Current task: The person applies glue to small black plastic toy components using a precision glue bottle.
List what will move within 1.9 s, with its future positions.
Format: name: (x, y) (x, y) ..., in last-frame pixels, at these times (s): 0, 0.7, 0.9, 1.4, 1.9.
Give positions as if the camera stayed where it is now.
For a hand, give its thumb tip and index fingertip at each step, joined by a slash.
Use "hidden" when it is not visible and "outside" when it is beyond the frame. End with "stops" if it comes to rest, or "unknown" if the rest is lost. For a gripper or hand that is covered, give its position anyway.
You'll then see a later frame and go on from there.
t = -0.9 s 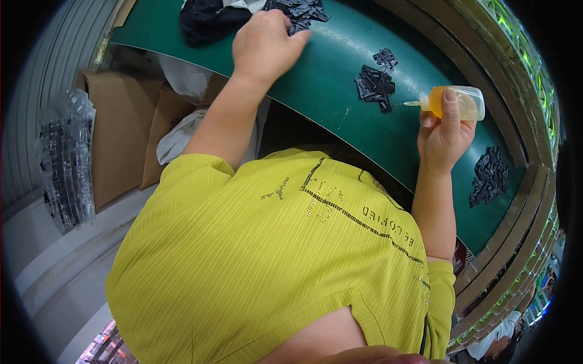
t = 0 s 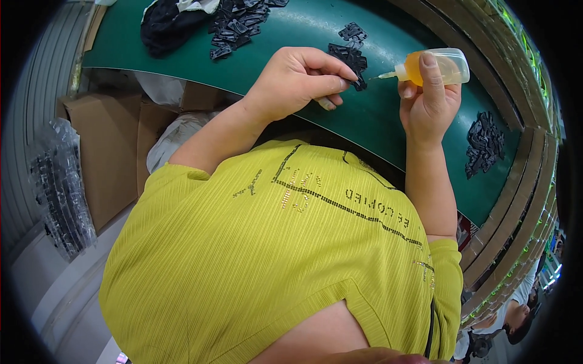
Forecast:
translucent glue bottle with amber glue: (434, 67) (419, 73) (419, 72) (429, 71) (408, 75)
left hand: (340, 84)/(351, 75) (352, 90)/(352, 78) (351, 91)/(352, 79) (351, 86)/(351, 77) (352, 81)/(352, 75)
right hand: (429, 60)/(426, 56) (401, 68)/(401, 63) (400, 68)/(401, 62) (415, 65)/(416, 58) (388, 73)/(392, 63)

